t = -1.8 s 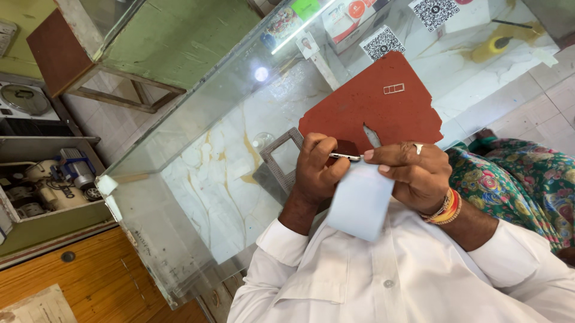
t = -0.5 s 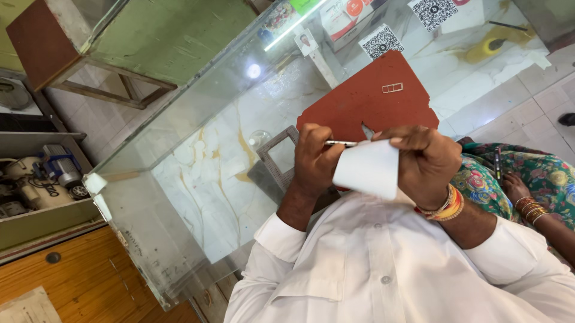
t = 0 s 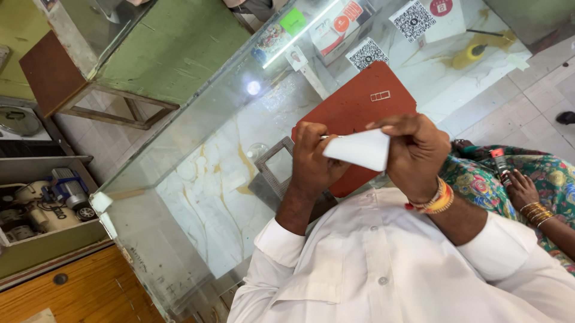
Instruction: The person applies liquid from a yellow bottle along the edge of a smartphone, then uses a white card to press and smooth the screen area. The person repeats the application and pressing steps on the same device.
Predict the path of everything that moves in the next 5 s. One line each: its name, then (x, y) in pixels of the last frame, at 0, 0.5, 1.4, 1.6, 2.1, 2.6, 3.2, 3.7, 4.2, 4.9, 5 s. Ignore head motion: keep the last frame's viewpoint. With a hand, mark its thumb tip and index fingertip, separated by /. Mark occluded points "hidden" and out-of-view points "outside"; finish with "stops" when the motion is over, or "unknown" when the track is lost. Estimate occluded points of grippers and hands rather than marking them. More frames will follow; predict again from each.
smartphone: (329, 137) (336, 136) (341, 169) (340, 183) (343, 188) (343, 191) (333, 191) (327, 187) (311, 173) stops
thin card, white on one side and printed black on the other: (361, 150) (376, 149) (322, 120) (317, 121) (340, 129) (320, 148) (380, 93) (386, 136) (424, 163) (399, 207) (386, 197)
left hand: (349, 148)/(337, 137) (357, 146)/(344, 136) (332, 143)/(314, 138) (328, 149)/(314, 146) (331, 154)/(320, 154) (323, 161)/(325, 156) (304, 166)/(305, 165) (303, 159)/(292, 165) (314, 179)/(296, 174) (325, 181)/(311, 178) (324, 182)/(311, 180)
right hand: (389, 130)/(391, 132) (396, 124)/(400, 131) (335, 136)/(332, 131) (335, 143)/(342, 146) (346, 152)/(348, 148) (344, 158)/(349, 157) (381, 123)/(385, 113) (382, 175)/(382, 133) (420, 166)/(410, 164) (374, 191)/(371, 179) (363, 196)/(364, 181)

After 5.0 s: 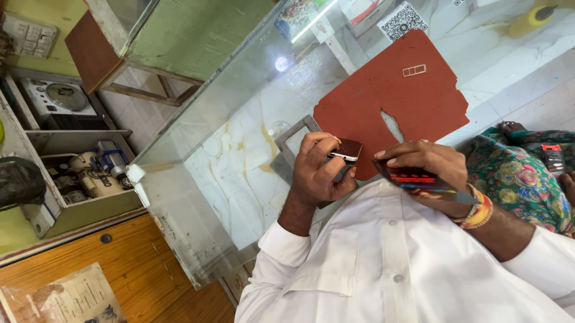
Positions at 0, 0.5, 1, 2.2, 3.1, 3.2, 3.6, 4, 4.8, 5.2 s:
smartphone: (345, 152) (347, 149) (349, 152) (360, 149) (352, 150) (353, 151) (356, 155) (364, 148) (370, 154) (374, 155)
thin card, white on one side and printed black on the other: (422, 181) (411, 194) (410, 206) (420, 177) (414, 177) (418, 181) (422, 189) (429, 179) (435, 193) (442, 184)
left hand: (354, 162)/(340, 159) (356, 160)/(342, 157) (358, 162)/(344, 159) (361, 153)/(355, 149) (352, 156)/(345, 152) (354, 157)/(346, 154) (364, 158)/(349, 157) (367, 152)/(356, 151) (373, 157)/(358, 156) (376, 158)/(365, 157)
right hand: (396, 179)/(398, 163) (380, 174)/(384, 161) (378, 179)/(384, 166) (386, 165)/(381, 149) (376, 165)/(374, 150) (376, 167)/(374, 152) (375, 170)/(374, 154) (383, 162)/(384, 147) (386, 167)/(383, 151) (385, 161)/(384, 154)

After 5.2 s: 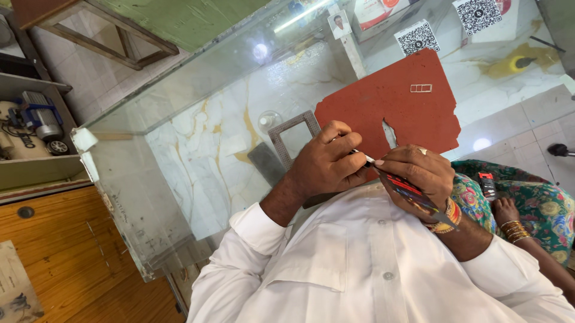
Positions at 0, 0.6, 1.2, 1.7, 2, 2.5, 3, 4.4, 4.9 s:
smartphone: (365, 159) (369, 155) (353, 136) (362, 119) (362, 125) (348, 128) (310, 123) (347, 129) (356, 112)
thin card, white on one side and printed black on the other: (413, 195) (379, 198) (462, 108) (480, 97) (511, 71) (483, 52) (477, 59) stops
yellow squeeze bottle with black nozzle: (512, 66) (512, 66) (512, 66) (512, 66) (512, 66) (512, 66) (512, 66) (564, 157) (500, 147)
left hand: (364, 162)/(358, 159) (371, 159)/(363, 155) (367, 137)/(348, 133) (373, 124)/(355, 115) (372, 128)/(357, 123) (364, 127)/(346, 125) (280, 108)/(268, 114) (347, 123)/(324, 123) (379, 114)/(353, 118)
right hand: (375, 166)/(378, 159) (387, 179)/(393, 157) (413, 141)/(423, 129) (427, 126)/(434, 119) (466, 100)/(496, 90) (467, 76)/(501, 53) (540, 106)/(553, 113) (537, 156)/(558, 146) (450, 141)/(488, 106)

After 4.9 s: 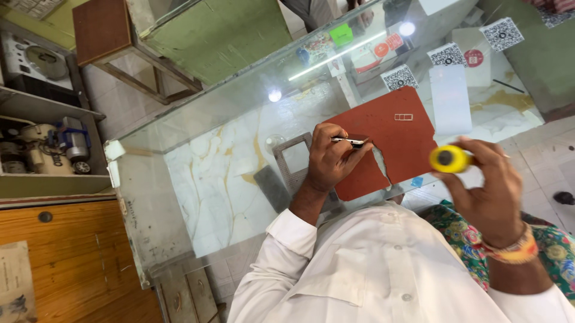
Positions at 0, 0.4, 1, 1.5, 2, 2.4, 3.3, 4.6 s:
smartphone: (351, 142) (361, 140) (359, 146) (350, 147) (340, 145) (337, 147) (329, 151) (330, 146)
yellow squeeze bottle with black nozzle: (451, 159) (423, 148) (430, 152) (429, 155) (393, 151) (374, 148) (357, 148) (344, 151)
left hand: (372, 145)/(348, 146) (377, 145)/(360, 144) (376, 148)/(356, 148) (366, 152)/(345, 154) (341, 156)/(325, 152) (333, 153)/(320, 153) (325, 156)/(315, 154) (322, 152)/(316, 151)
right hand: (433, 169)/(461, 139) (416, 153)/(422, 133) (423, 165)/(420, 142) (423, 170)/(417, 147) (408, 159)/(396, 140) (399, 156)/(384, 136) (390, 156)/(373, 137) (387, 152)/(373, 133)

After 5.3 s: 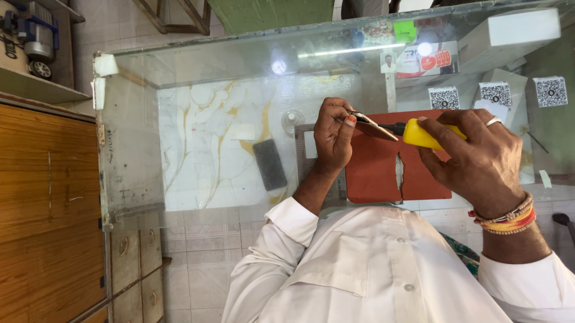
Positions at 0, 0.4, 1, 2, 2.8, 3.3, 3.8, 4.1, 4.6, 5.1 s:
smartphone: (374, 127) (373, 127) (396, 142) (404, 146) (412, 144) (416, 143) (415, 142) (415, 142) (378, 138) (358, 139)
yellow squeeze bottle with black nozzle: (429, 135) (431, 135) (499, 167) (512, 178) (509, 176) (506, 173) (513, 172) (520, 175) outside (557, 227)
left hand: (351, 118)/(350, 118) (352, 116)/(350, 116) (408, 150)/(396, 143) (416, 156)/(409, 123) (423, 156)/(416, 124) (429, 156)/(423, 123) (428, 156)/(422, 121) (427, 155)/(421, 120) (399, 145)/(383, 106) (374, 145)/(357, 119)
right hand: (422, 142)/(423, 122) (421, 142)/(424, 119) (456, 175)/(470, 153) (457, 183)/(469, 158) (460, 178)/(472, 157) (458, 173)/(468, 154) (461, 171)/(470, 152) (464, 174)/(473, 155) (510, 190)/(548, 173) (490, 214)/(525, 219)

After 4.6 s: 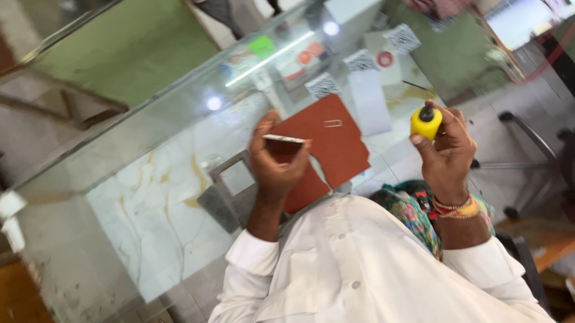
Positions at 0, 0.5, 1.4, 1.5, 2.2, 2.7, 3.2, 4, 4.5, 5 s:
smartphone: (284, 145) (267, 155) (279, 149) (280, 150) (275, 171) (279, 173) (285, 175) (288, 167) (300, 152) (279, 151)
thin card, white on one side and printed black on the other: (369, 102) (369, 102) (377, 127) (380, 138) (394, 177) (327, 214) (313, 200) (329, 197) (343, 182) (367, 159)
yellow squeeze bottle with black nozzle: (426, 122) (456, 150) (427, 112) stops
left hand: (308, 141)/(268, 119) (286, 152)/(253, 141) (300, 148)/(287, 148) (302, 148)/(288, 147) (281, 180)/(272, 179) (281, 182)/(277, 183) (291, 183)/(286, 183) (297, 173)/(283, 172) (308, 155)/(291, 152) (277, 153)/(268, 151)
right hand: (410, 136)/(429, 107) (423, 156)/(449, 146) (379, 174)/(391, 148) (390, 174)/(395, 158) (348, 186)/(357, 170) (304, 201)/(305, 182) (303, 195)/(300, 175) (311, 182)/(306, 166) (330, 157)/(336, 155) (345, 157)/(349, 151)

